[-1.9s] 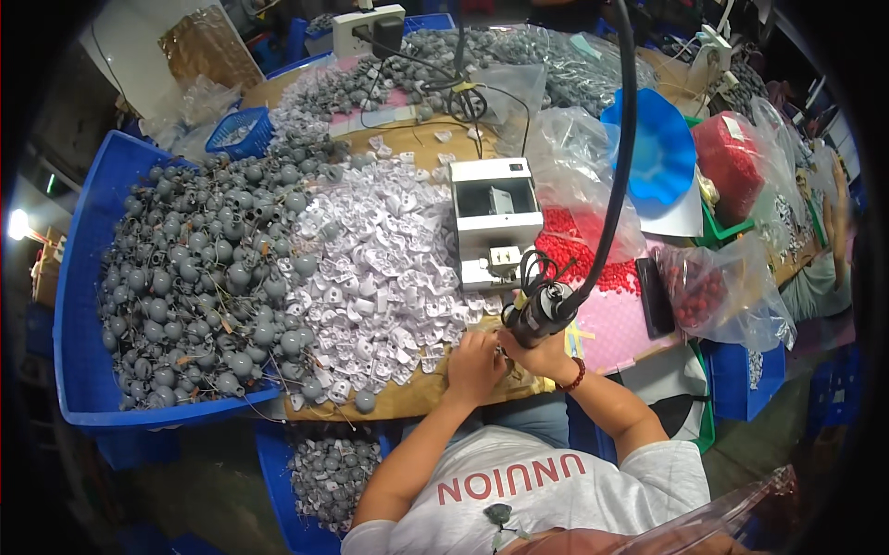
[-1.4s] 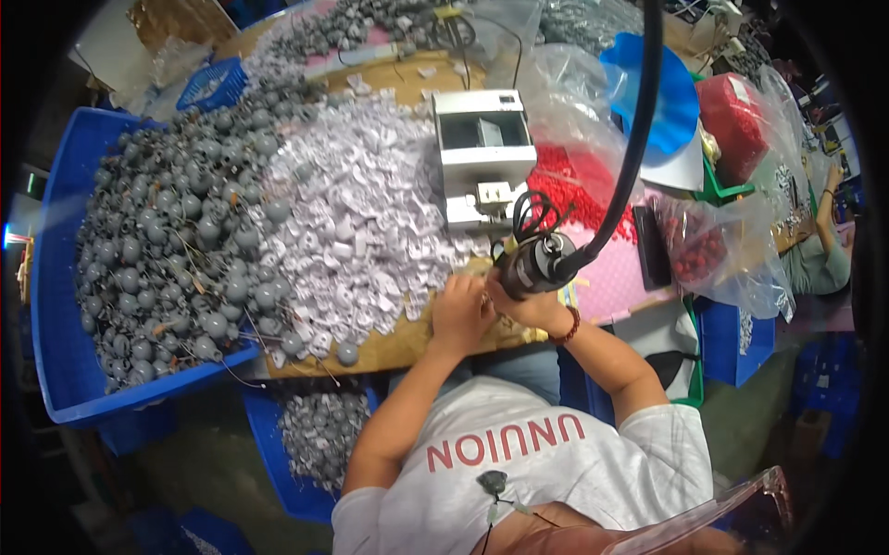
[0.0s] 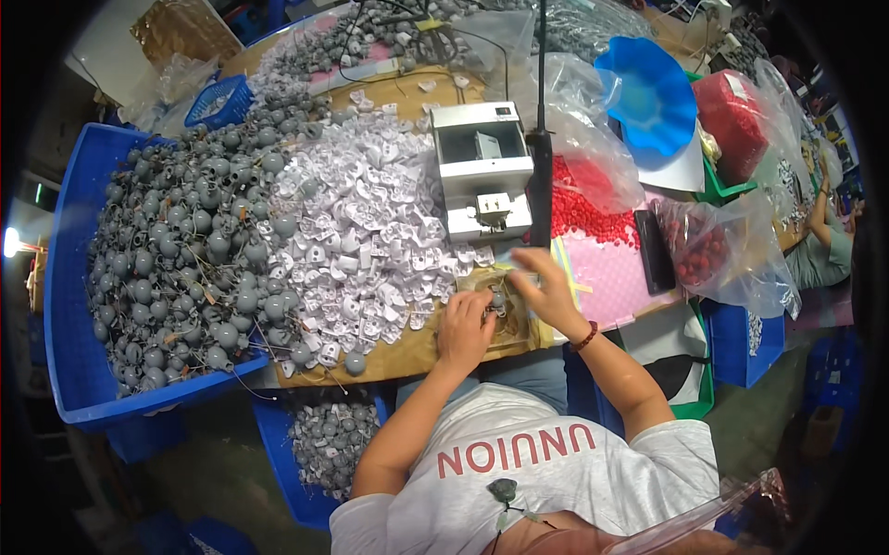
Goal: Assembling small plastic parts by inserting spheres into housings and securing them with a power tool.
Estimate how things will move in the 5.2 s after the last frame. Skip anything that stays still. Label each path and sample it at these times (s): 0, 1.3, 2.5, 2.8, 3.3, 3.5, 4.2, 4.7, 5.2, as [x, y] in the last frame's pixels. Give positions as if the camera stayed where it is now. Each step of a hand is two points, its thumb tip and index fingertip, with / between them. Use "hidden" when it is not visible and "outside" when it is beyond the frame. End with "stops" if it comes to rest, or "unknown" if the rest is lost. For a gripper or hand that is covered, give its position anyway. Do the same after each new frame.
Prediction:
gray sphere with wire: [356, 364] [356, 364] [356, 364] [356, 364] [346, 377] [350, 366] [462, 339] [399, 332] [478, 354]
left hand: [491, 316]/[487, 295] [396, 326]/[390, 308] [492, 318]/[489, 282] [426, 361]/[415, 338] [357, 373]/[332, 359] [362, 369]/[343, 359] [481, 361]/[492, 356] [414, 329]/[406, 314] [484, 353]/[484, 342]
right hand: [514, 274]/[515, 252] [541, 301]/[537, 294] [508, 307]/[507, 299] [506, 316]/[498, 307] [514, 296]/[506, 283] [486, 304]/[474, 295] [466, 325]/[458, 310] [452, 291]/[433, 273] [502, 315]/[494, 306]

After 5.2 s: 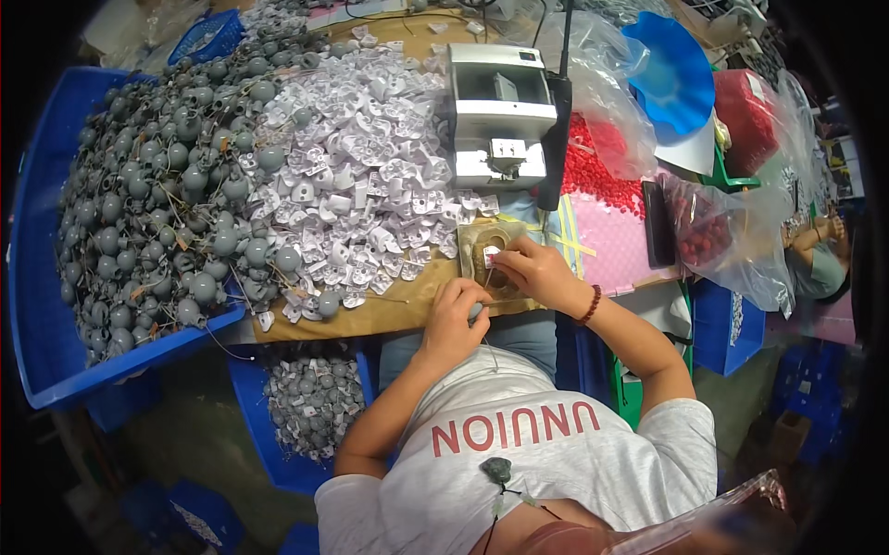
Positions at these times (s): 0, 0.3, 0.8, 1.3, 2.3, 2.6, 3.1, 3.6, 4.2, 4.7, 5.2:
black electric screwdriver: [554, 142] [554, 142] [554, 142] [554, 142] [554, 142] [554, 142] [558, 137] [558, 85] [550, 179] [557, 225] [559, 231]
gray sphere with wire: [475, 311] [472, 310] [509, 278] [542, 248] [499, 251] [496, 244] [497, 245] [496, 253] stops
left hand: [482, 310]/[483, 299] [477, 309]/[479, 299] [477, 287]/[487, 259] [473, 285]/[486, 261] [478, 278]/[487, 264] [483, 274]/[489, 255] [492, 265]/[494, 243] stops
right hand: [503, 270]/[497, 260] [495, 282]/[487, 266] [516, 274]/[507, 255] [537, 259]/[536, 240] [501, 263]/[501, 234] [497, 256]/[498, 226] [545, 144]/[565, 123] [507, 99]/[526, 75] [505, 210]/[509, 192] [505, 242]/[515, 208] [504, 252]/[515, 213]

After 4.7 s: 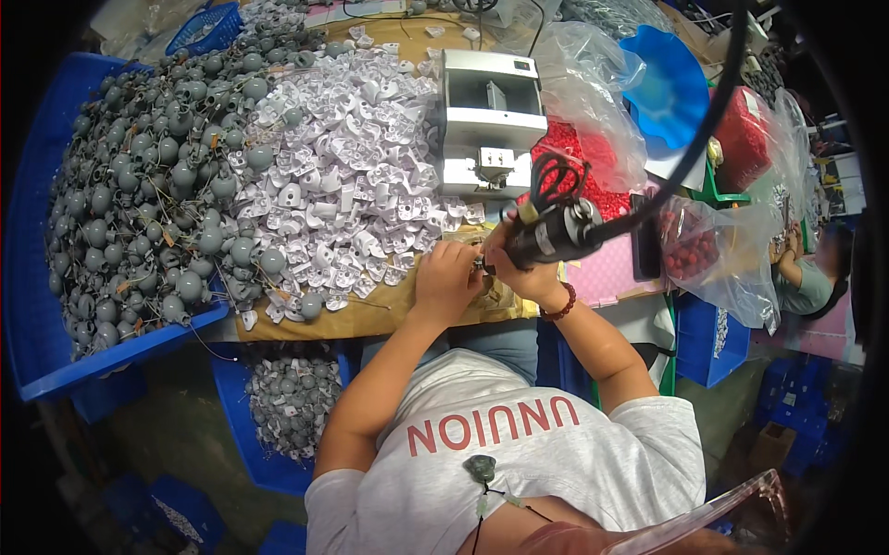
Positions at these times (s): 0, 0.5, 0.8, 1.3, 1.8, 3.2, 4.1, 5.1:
black electric screwdriver: [542, 237] [544, 244] [580, 161] [543, 148] stops
white plastic housing: hidden hidden hidden hidden hidden [406, 299] [475, 264] [477, 264]
left hand: [474, 276]/[477, 253] [474, 273]/[475, 252] [479, 271]/[475, 248] [478, 277]/[477, 258] [478, 275]/[476, 257] [400, 317]/[399, 308] [240, 265]/[254, 237] [459, 240]/[477, 212]
right hand: [489, 252]/[501, 218] [488, 261]/[501, 223] [544, 175]/[554, 164] [481, 227]/[481, 219] [489, 217]/[488, 224] [573, 202]/[574, 195] [483, 277]/[479, 266] [479, 227]/[466, 203]

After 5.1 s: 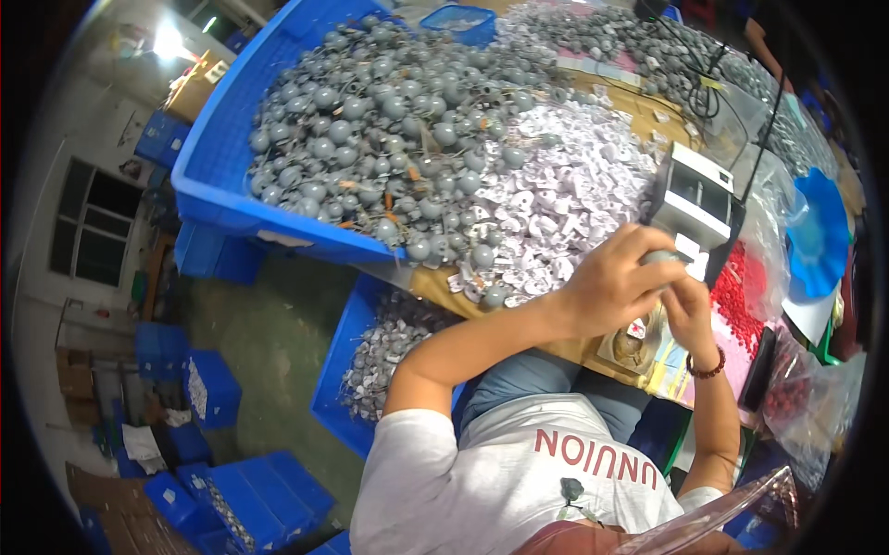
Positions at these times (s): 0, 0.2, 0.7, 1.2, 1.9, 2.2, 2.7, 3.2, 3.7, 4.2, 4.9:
black electric screwdriver: [725, 243] [725, 243] [725, 243] [725, 243] [725, 243] [725, 243] [725, 243] [725, 243] [775, 261] [717, 218] [699, 305]
gray sphere with wire: [661, 262] [621, 316] [600, 355] [600, 330] [679, 337] [654, 330] [640, 320] [638, 321] stops
left hand: [652, 290]/[677, 271] [623, 321]/[634, 302] [601, 362]/[608, 344] [604, 351]/[616, 333] [613, 346]/[631, 330] [615, 345]/[631, 332] [618, 342]/[627, 333] [627, 335]/[638, 317] stops
right hand: [657, 293]/[657, 270] [661, 341]/[656, 330] [639, 349]/[636, 335] [634, 358]/[633, 336] [667, 341]/[677, 330] [653, 337]/[652, 320] [636, 332]/[642, 307] [698, 280]/[723, 263] [727, 244]/[753, 224] [683, 227]/[699, 208] [658, 305]/[675, 291]

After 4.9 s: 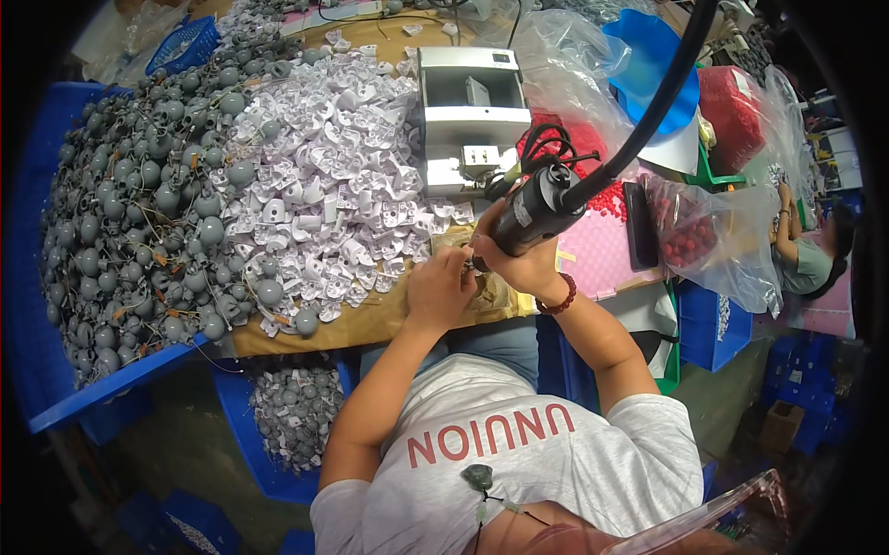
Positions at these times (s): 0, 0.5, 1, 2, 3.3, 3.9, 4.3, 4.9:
black electric screwdriver: [528, 215] [534, 245] [529, 216] [534, 146] stops
white plastic housing: hidden hidden hidden hidden [436, 266] [472, 270] stops
gray sphere with wire: [306, 322] [306, 322] [306, 322] [306, 322] [306, 322] [306, 322] [306, 322] [287, 323]
left hand: [467, 275]/[465, 254] [468, 277]/[466, 256] [466, 272]/[461, 249] [463, 282]/[460, 260] [427, 271]/[410, 253] [471, 280]/[467, 258] [434, 303]/[419, 282] [305, 325]/[279, 309]
right hand: [474, 242]/[487, 217] [465, 272]/[471, 253] [477, 249]/[485, 225] [480, 213]/[477, 221] [551, 201]/[553, 197] [494, 271]/[492, 262] [478, 284]/[472, 274] [492, 264]/[489, 241]

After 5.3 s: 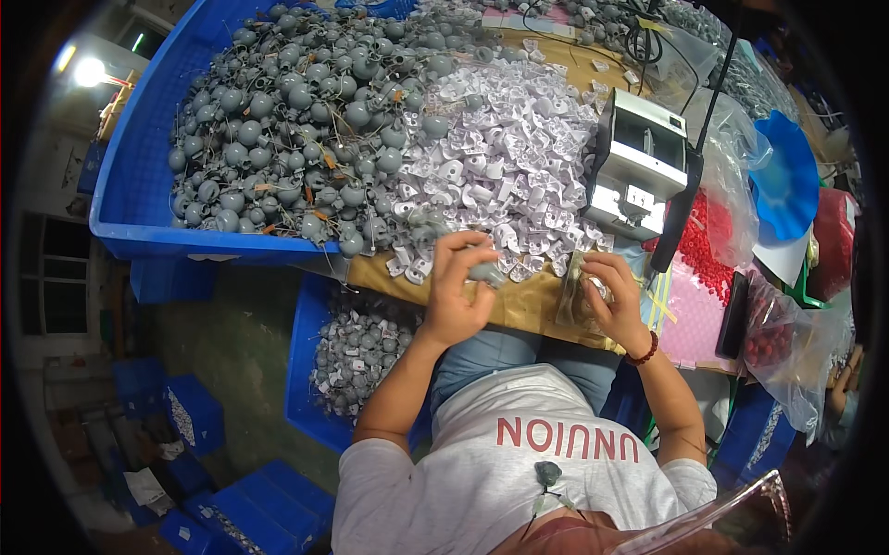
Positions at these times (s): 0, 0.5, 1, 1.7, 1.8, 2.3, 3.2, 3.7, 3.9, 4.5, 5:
gray sphere with wire: [482, 268] [568, 303] [562, 268] [551, 198] [563, 231] [570, 318] [632, 303] [623, 279] [641, 280] [623, 281] [601, 285]
left hand: [480, 282]/[491, 253] [572, 306]/[590, 298] [571, 272]/[574, 251] [571, 211]/[567, 182] [581, 247]/[579, 216] [578, 330]/[580, 308] [571, 311]/[591, 291] stops
right hand: [586, 285]/[585, 267] [575, 278]/[569, 255] [601, 249]/[595, 234] [601, 176]/[590, 163] [615, 215]/[607, 202] [596, 311]/[593, 294] [634, 313]/[636, 293] [625, 283]/[624, 265] [624, 271]/[623, 259] [622, 287]/[614, 263] [597, 295]/[605, 278]

